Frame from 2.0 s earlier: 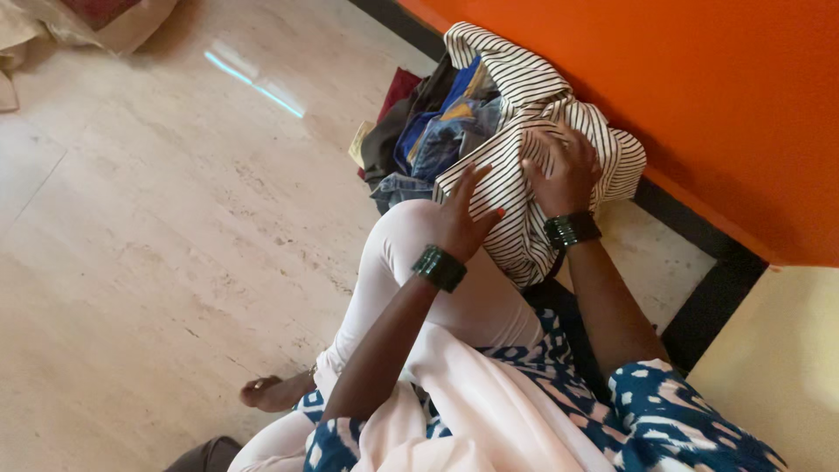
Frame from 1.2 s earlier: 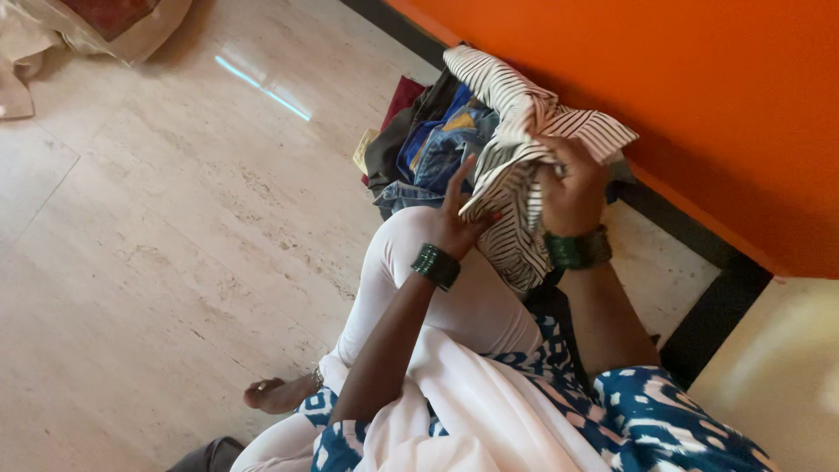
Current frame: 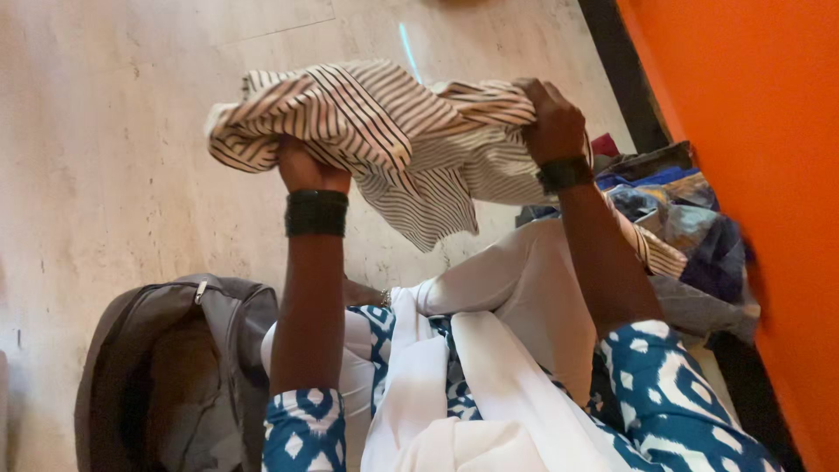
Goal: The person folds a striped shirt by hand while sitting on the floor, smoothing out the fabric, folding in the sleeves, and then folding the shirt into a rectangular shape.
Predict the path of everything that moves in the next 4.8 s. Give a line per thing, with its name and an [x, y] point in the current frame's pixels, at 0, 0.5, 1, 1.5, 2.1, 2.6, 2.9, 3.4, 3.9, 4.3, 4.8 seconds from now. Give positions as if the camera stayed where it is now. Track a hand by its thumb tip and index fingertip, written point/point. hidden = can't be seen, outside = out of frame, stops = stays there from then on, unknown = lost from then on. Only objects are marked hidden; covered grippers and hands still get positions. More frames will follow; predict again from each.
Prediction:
white shirt with dark stripes: [413, 142] [362, 145] [383, 204] [390, 211] [391, 215] [369, 206] [368, 216] [369, 213] [371, 213] [372, 208] [382, 215]
left hand: [286, 114]/[303, 92] [253, 180]/[254, 174] [275, 238]/[254, 246] [345, 217]/[328, 193] [330, 204]/[328, 205] [347, 205]/[337, 195] [354, 244]/[359, 243] [329, 215]/[326, 216] [321, 211]/[314, 201] [325, 196]/[316, 192] [376, 218]/[366, 213]
right hand: [527, 109]/[519, 85] [424, 193]/[412, 170] [447, 204]/[425, 187] [454, 178]/[461, 175] [420, 153]/[432, 146] [373, 185]/[376, 179] [373, 197]/[377, 192] [384, 177]/[404, 188] [393, 160]/[395, 172] [400, 173]/[401, 174] [418, 197]/[416, 187]

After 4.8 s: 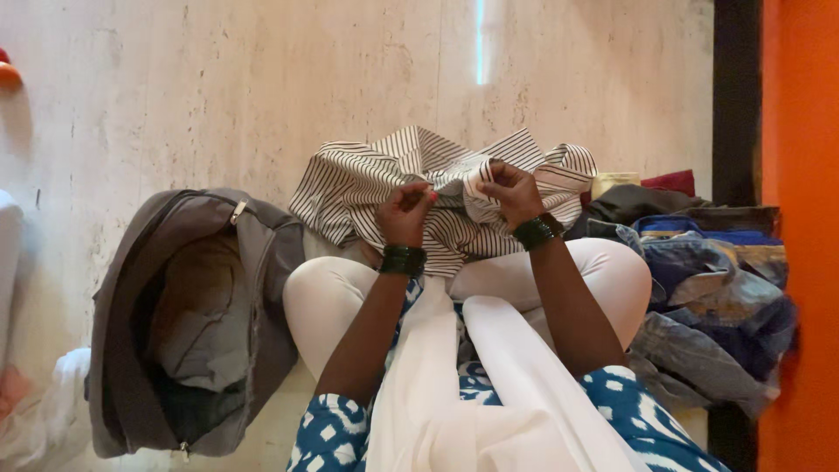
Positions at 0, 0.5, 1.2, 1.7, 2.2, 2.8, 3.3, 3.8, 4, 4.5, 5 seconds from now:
white shirt with dark stripes: [439, 194] [446, 202] [453, 206] [456, 200] [468, 213] [460, 205] [451, 201] [451, 202] [451, 200] [459, 199] [449, 201]
left hand: [432, 195]/[423, 186] [450, 198]/[440, 183] [405, 244]/[388, 233] [426, 248]/[409, 232] [473, 232]/[455, 214] [469, 219]/[445, 200] [461, 207]/[438, 190] [458, 206]/[450, 191] [451, 202]/[447, 194] [451, 196]/[449, 192] [456, 197]/[452, 183]
right hand: [482, 186]/[482, 175] [470, 199]/[473, 181] [514, 238]/[509, 216] [522, 224]/[540, 200] [501, 228]/[529, 185] [491, 226]/[520, 179] [476, 213]/[502, 161] [461, 210]/[490, 176] [457, 214]/[474, 185] [472, 213]/[481, 189] [465, 204]/[472, 175]

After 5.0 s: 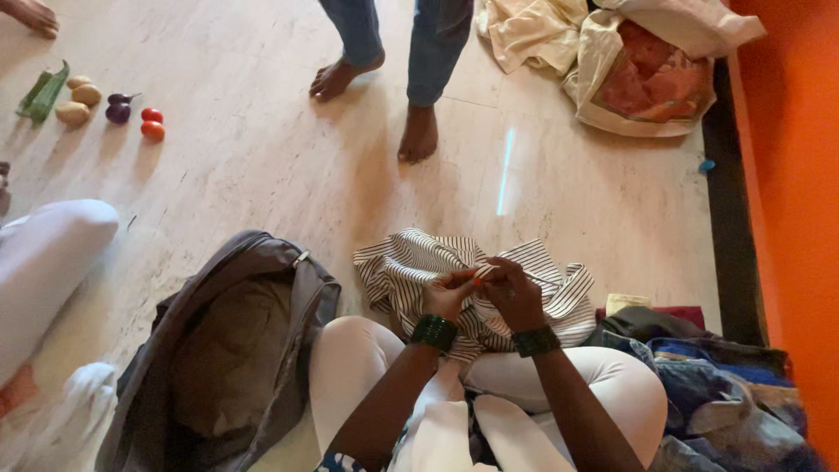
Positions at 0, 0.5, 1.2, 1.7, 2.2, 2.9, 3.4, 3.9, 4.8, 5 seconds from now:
left hand: [475, 282]/[473, 271] [456, 282]/[449, 272] [466, 288]/[466, 278] [467, 291]/[461, 284] [469, 297]/[461, 293] [471, 297]/[460, 285] [466, 293]/[458, 283] [457, 285]/[448, 284] [464, 290]/[457, 273] [480, 304]/[475, 281]
right hand: [483, 284]/[492, 260] [547, 128]/[543, 130] [541, 107]/[537, 108] [524, 111]/[518, 110] [519, 115]/[513, 116] [520, 116]/[512, 119] [517, 121]/[512, 123] [517, 116]/[514, 119] [480, 295]/[471, 288] [480, 298]/[476, 286]

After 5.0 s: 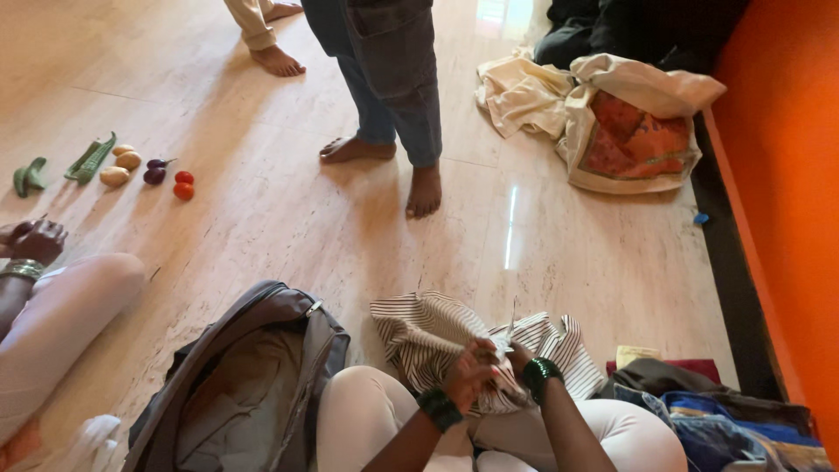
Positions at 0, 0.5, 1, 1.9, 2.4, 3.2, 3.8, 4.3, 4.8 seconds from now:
white shirt with dark stripes: [475, 347] [474, 349] [478, 356] [477, 307] [475, 329] [475, 309] [477, 306] [470, 312] [449, 306]
left hand: [498, 370]/[492, 346] [505, 408]/[507, 381] [510, 437]/[514, 410] [489, 303]/[469, 279] [453, 378]/[440, 346] [427, 331]/[425, 319] [412, 345]/[411, 345] [459, 341]/[461, 332] [431, 293]/[418, 273]
right hand: [497, 363]/[492, 349] [503, 374]/[503, 347] [499, 374]/[515, 340] [524, 256]/[534, 244] [517, 383]/[526, 351] [549, 345]/[556, 336] [526, 384]/[528, 381] [485, 293]/[481, 288] [451, 303]/[444, 270]

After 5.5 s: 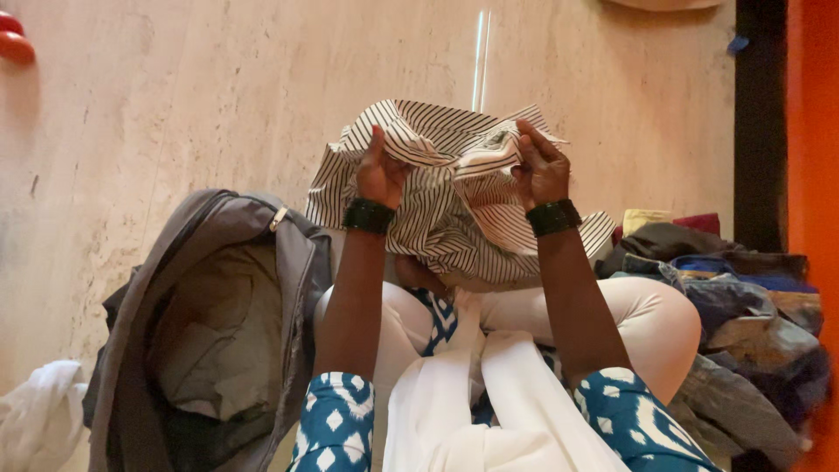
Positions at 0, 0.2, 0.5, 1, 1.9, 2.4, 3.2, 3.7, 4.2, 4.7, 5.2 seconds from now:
white shirt with dark stripes: [448, 190] [448, 170] [452, 169] [448, 185] [453, 182] [456, 183] [473, 189] [465, 192] stops
left hand: [366, 127]/[398, 136] [399, 110]/[419, 125] [418, 96]/[398, 83] [426, 243]/[424, 235] [436, 202]/[433, 189] [442, 207]/[441, 203] [470, 228]/[470, 226] [469, 227]/[471, 223] [477, 225]/[476, 221] [475, 223]/[474, 220] [476, 225]/[469, 222]
right hand: [523, 139]/[520, 124] [522, 119]/[543, 78] [495, 127]/[526, 88] [517, 248]/[507, 233] [473, 194]/[471, 199] [469, 213]/[476, 211] [482, 232]/[490, 225] [479, 232]/[487, 232] [487, 228]/[487, 227] [487, 227]/[482, 223] [481, 231]/[484, 226]

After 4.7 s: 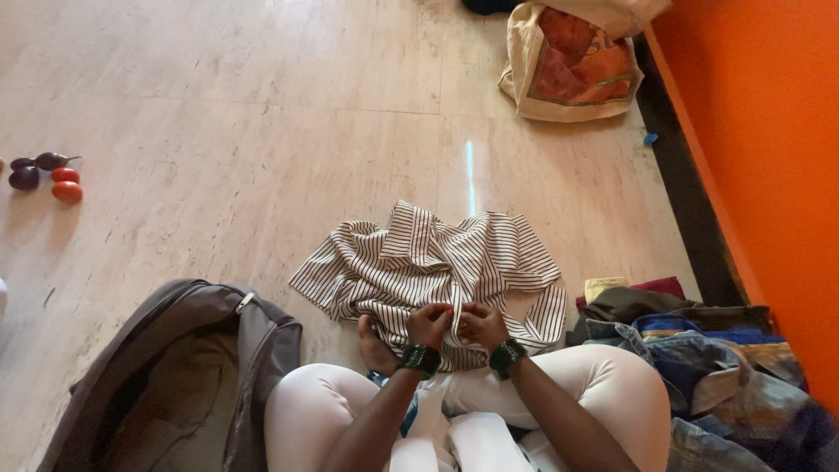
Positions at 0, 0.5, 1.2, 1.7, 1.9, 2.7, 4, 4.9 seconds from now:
left hand: [450, 311]/[449, 308] [453, 313]/[447, 310] [448, 313]/[443, 311] [446, 314]/[442, 310] [444, 305]/[440, 298] [448, 293]/[447, 283] [444, 266]/[435, 271] [430, 279]/[426, 285]
right hand: [464, 314]/[460, 311] [457, 318]/[460, 313] [454, 315]/[457, 312] [463, 310]/[460, 311] [458, 314]/[459, 309] [491, 284]/[490, 276] [471, 295]/[487, 304] [471, 310]/[486, 311]

